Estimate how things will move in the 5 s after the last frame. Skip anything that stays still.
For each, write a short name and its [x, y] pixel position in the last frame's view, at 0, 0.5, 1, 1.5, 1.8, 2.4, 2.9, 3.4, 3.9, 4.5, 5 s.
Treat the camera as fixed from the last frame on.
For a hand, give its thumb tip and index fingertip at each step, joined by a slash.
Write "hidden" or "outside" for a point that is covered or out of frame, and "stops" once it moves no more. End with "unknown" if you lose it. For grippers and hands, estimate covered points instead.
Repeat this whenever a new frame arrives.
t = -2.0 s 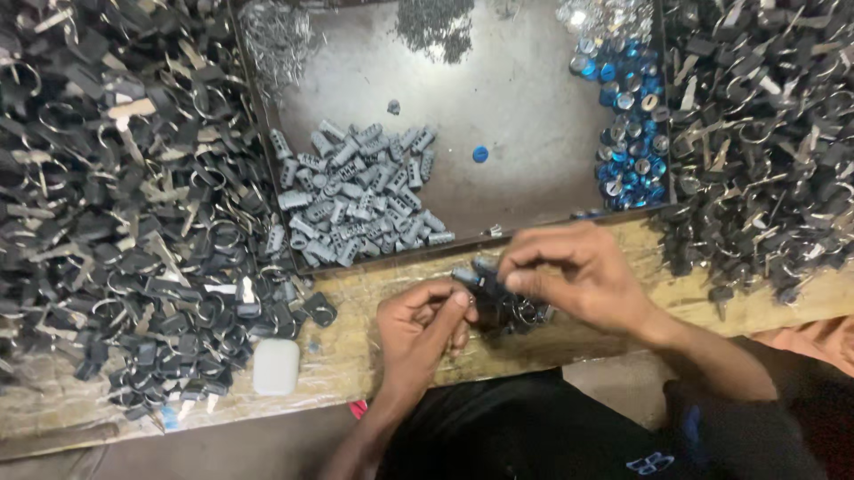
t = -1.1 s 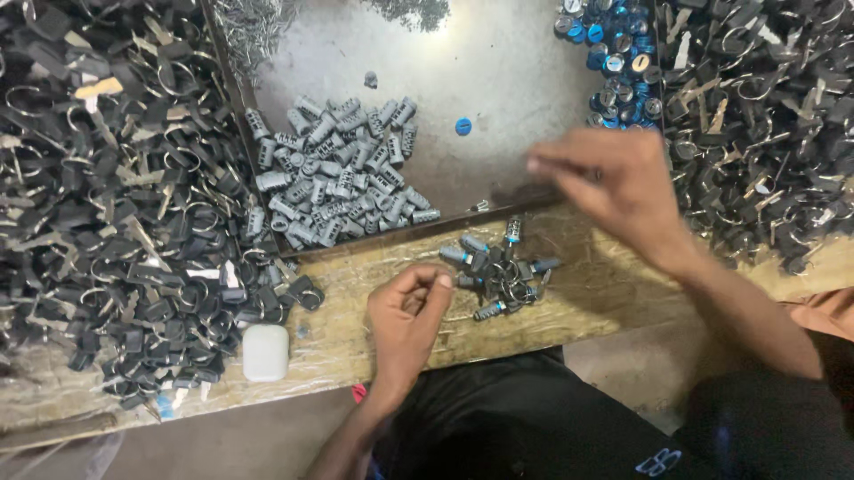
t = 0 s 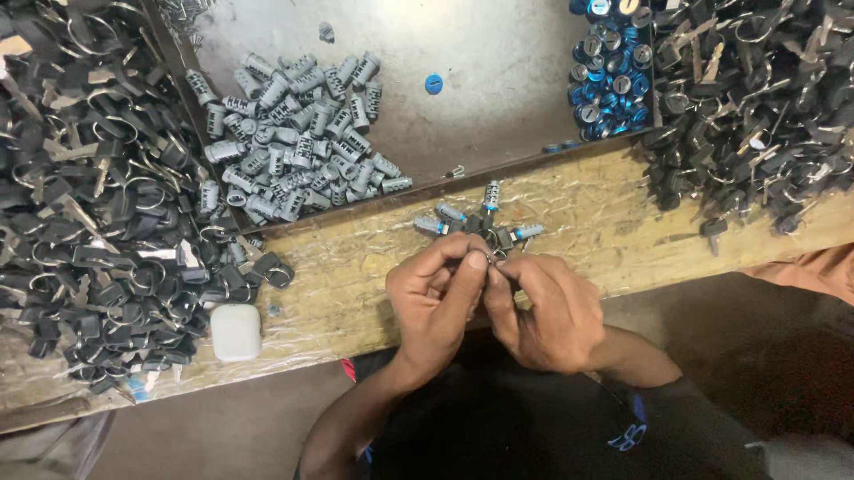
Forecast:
grey lock cylinder: [358, 109] [358, 109] [358, 109] [418, 102] [435, 235] [476, 270] [468, 262] [405, 259] [398, 253] [464, 337] [444, 321]
blue lock cap: [434, 84] [434, 84] [434, 84] [434, 84] [434, 84] [434, 84] [434, 84] [434, 84] [505, 82] [472, 216] [448, 315]
left hand: [475, 261]/[485, 254] [447, 265]/[456, 259] [421, 258]/[423, 260] [417, 249]/[419, 251] [411, 258]/[422, 266] [457, 263]/[462, 267] [454, 261]/[448, 266] [400, 256]/[400, 247] [396, 255]/[392, 243] [476, 334]/[464, 319] [455, 314]/[461, 305]
right hand: [494, 262]/[510, 257] [477, 279]/[454, 260] [406, 100]/[413, 79] [425, 123]/[417, 98] [457, 228]/[434, 208] [504, 270]/[477, 250] [483, 269]/[472, 250] [454, 200]/[458, 175] [506, 91]/[509, 88] [480, 338]/[474, 316] [481, 341]/[456, 312]

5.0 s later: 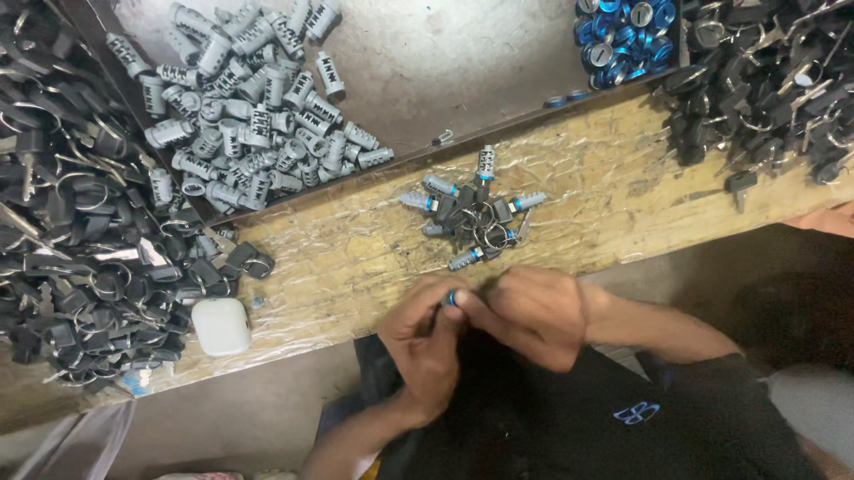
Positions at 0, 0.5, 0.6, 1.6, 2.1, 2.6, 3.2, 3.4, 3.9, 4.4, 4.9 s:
bunch of black keys with lock cylinders: [475, 217] [470, 208] [474, 216] [476, 255] [502, 301] hidden hidden hidden hidden hidden hidden
grey lock cylinder: [448, 303] [406, 251] [428, 251] [452, 255] [511, 203] hidden hidden hidden hidden hidden hidden
blue lock cap: [452, 297] [411, 244] [432, 245] [469, 260] [535, 233] hidden hidden hidden hidden hidden hidden
left hand: [460, 295]/[467, 285] [422, 248]/[420, 232] [443, 249]/[441, 230] [470, 285]/[435, 202] [434, 265]/[530, 275] [409, 209]/[432, 203] [429, 222]/[442, 216] [424, 218]/[440, 213] [432, 198]/[445, 197] [483, 265]/[489, 266] [442, 211]/[452, 196]
right hand: [490, 322]/[461, 295] [502, 232]/[508, 210] [505, 222]/[510, 204] [499, 234]/[503, 225] [568, 203]/[552, 160] outside outside outside outside [508, 290]/[521, 283] outside

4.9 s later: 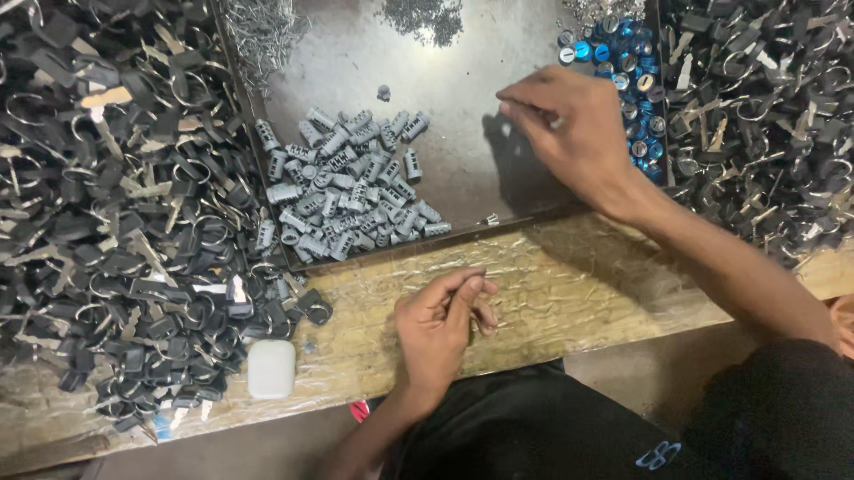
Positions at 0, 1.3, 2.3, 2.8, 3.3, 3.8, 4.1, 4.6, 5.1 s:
left hand: [476, 284]/[484, 272] [480, 301]/[496, 302] [498, 306]/[496, 298] [487, 298]/[486, 292] [486, 302]/[487, 304] [475, 288]/[485, 287] [481, 301]/[487, 292] [475, 303]/[482, 297] [471, 301]/[473, 299]
right hand: [508, 114]/[504, 101] [518, 299]/[522, 295] [514, 306]/[520, 294] [514, 260]/[509, 256] [519, 46]/[519, 37] [494, 298]/[499, 284] [499, 306]/[510, 298] [503, 313]/[489, 290] [426, 134]/[417, 102]

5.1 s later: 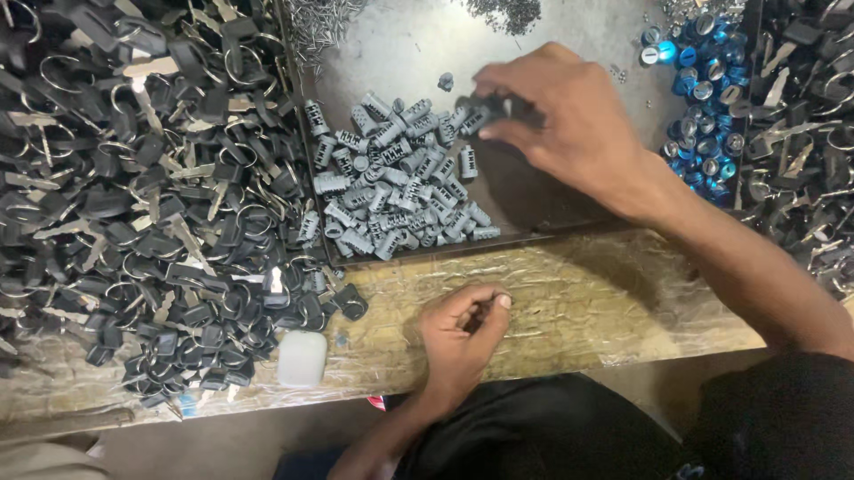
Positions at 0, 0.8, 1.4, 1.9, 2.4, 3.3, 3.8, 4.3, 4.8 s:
grey lock cylinder: [475, 119] [553, 314] [550, 316] [502, 311] [526, 321] [500, 357] hidden hidden hidden
blue lock cap: hidden hidden hidden hidden hidden [496, 343] [492, 310] [481, 296] [490, 296]
left hand: [503, 303]/[505, 301] [533, 309]/[537, 321] [540, 317]/[533, 311] [496, 304]/[497, 301] [524, 323]/[520, 316] [473, 341]/[469, 327] [500, 316]/[495, 316] [493, 293]/[485, 288] [498, 295]/[492, 289]
right hand: [484, 129]/[481, 92] [556, 316]/[562, 297] [548, 324]/[557, 304] [653, 187]/[659, 179] [607, 166]/[589, 123] [528, 379]/[539, 349] [566, 344]/[591, 321] [606, 274]/[669, 256] [759, 294]/[762, 273]

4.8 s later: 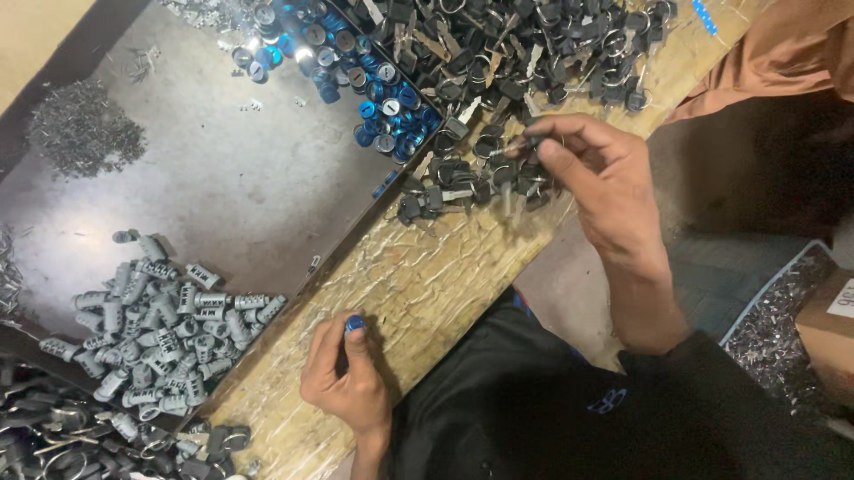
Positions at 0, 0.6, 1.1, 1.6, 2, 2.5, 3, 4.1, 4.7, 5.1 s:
blue lock cap: [354, 323] [345, 330] [353, 327] [386, 341] [392, 365] hidden hidden [327, 326] stops
small bunch of black keys on rings: hidden hidden [502, 197] [495, 277] [413, 371] [402, 331] [403, 281] [349, 291] stops
left hand: [356, 319]/[356, 312] [346, 327]/[352, 318] [354, 325]/[356, 316] [389, 339]/[386, 327] [396, 362]/[394, 355] [382, 358]/[381, 337] [407, 309]/[405, 293] [405, 346]/[412, 337] [341, 329]/[344, 329] [357, 330]/[357, 331]
right hand: [540, 147]/[529, 128] [579, 121]/[576, 114] [518, 213]/[487, 211] [493, 246]/[470, 255] [428, 355]/[424, 341] [416, 323]/[390, 290] [494, 153]/[486, 124] [400, 350]/[387, 347] [222, 118]/[207, 113] [236, 121]/[203, 125]

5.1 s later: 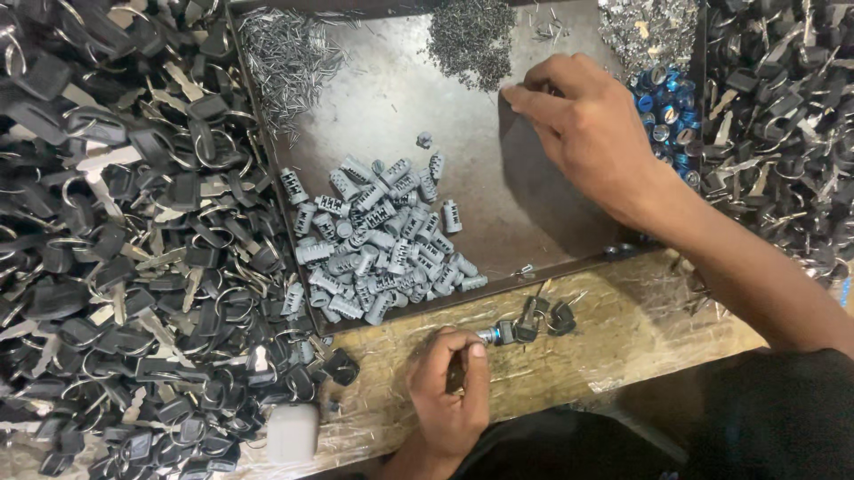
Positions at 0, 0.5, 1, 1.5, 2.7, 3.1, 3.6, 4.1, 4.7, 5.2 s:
left hand: [477, 344]/[478, 345] [464, 329]/[468, 330] [535, 356]/[536, 357] [524, 348]/[524, 344] [523, 356]/[522, 357] [486, 330]/[488, 333] [485, 335]/[484, 334] [505, 347]/[515, 347] [516, 368]/[522, 360] [512, 357]/[520, 352]
right hand: [531, 118]/[511, 101] [568, 193]/[563, 179] [560, 360]/[552, 352] [540, 341]/[533, 333] [539, 353]/[534, 343] [538, 162]/[531, 150] [509, 124]/[510, 122] [535, 368]/[550, 358] [538, 369]/[554, 373] [533, 365]/[529, 353]

